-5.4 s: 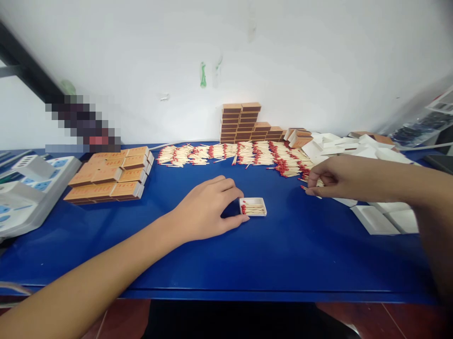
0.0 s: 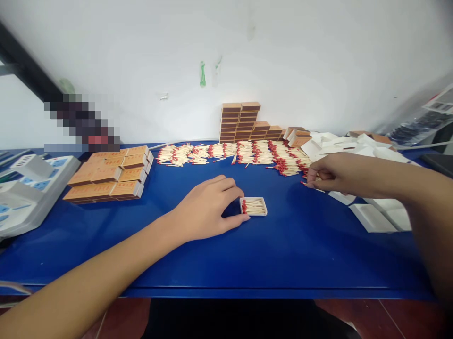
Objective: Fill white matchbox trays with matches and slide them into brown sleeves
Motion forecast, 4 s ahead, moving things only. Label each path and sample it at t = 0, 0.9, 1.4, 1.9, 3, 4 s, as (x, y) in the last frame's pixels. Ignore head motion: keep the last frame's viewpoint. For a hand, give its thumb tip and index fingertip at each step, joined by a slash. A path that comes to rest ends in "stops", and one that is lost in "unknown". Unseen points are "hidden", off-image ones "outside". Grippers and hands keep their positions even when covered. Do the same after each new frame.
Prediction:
small bunch of red-tipped matches: (311, 186) (253, 203) hidden hidden hidden hidden
small bunch of red-tipped matches: hidden hidden (317, 184) (308, 187) (305, 189) (255, 201)
right hand: (310, 182)/(317, 187) (257, 206)/(261, 206) (314, 175)/(325, 179) (303, 187)/(315, 188) (303, 190)/(311, 190) (265, 205)/(267, 205)

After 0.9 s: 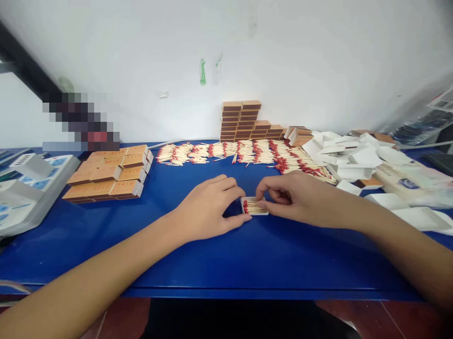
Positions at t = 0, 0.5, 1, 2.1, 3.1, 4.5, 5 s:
small bunch of red-tipped matches: hidden (319, 184) (309, 187) (306, 189) (256, 201) hidden hidden
right hand: (257, 206)/(261, 206) (315, 175)/(327, 179) (305, 187)/(316, 188) (304, 190)/(313, 190) (266, 206)/(268, 205) unknown

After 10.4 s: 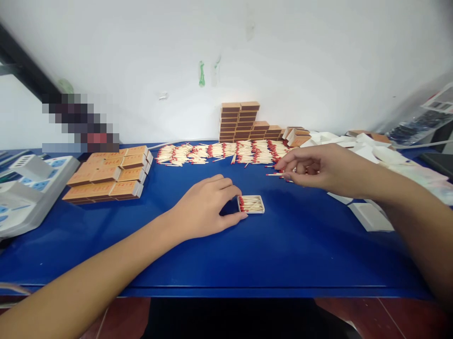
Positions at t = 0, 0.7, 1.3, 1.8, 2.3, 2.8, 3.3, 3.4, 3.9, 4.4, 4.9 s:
red-tipped match: (276, 174) (256, 193) (253, 195) (251, 199) hidden hidden hidden hidden hidden hidden hidden
red-tipped match: hidden hidden hidden hidden hidden hidden (297, 183) (289, 181) (290, 181) (287, 181) (253, 196)
right hand: (282, 178)/(278, 173) (266, 195)/(260, 199) (260, 193)/(264, 198) (258, 200)/(261, 202) (257, 204)/(260, 207) (265, 185)/(278, 192) (295, 177)/(298, 182) (292, 183)/(303, 186) (295, 182)/(305, 186) (285, 180)/(295, 182) (256, 196)/(263, 200)

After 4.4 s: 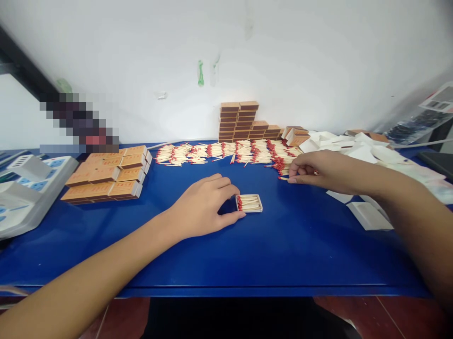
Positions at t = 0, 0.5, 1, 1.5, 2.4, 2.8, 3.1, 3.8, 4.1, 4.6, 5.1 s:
red-tipped match: (286, 180) (252, 196) hidden hidden hidden hidden hidden hidden hidden hidden hidden
right hand: (284, 179)/(294, 181) (255, 195)/(261, 199) (283, 167)/(290, 172) (282, 177)/(296, 179) (277, 176)/(279, 181) (289, 172)/(290, 176) (290, 171)/(290, 175) (289, 171)/(291, 175) (288, 171)/(288, 173) (288, 171)/(284, 174) (285, 174)/(288, 177)

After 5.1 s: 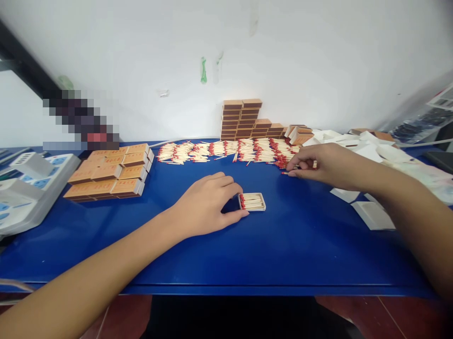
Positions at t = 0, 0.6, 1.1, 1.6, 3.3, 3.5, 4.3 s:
small bunch of red-tipped matches: (289, 173) (254, 195) (254, 198) (252, 200) hidden hidden hidden
right hand: (290, 173)/(293, 175) (260, 193)/(265, 198) (262, 199)/(266, 204) (253, 199)/(262, 201) unknown

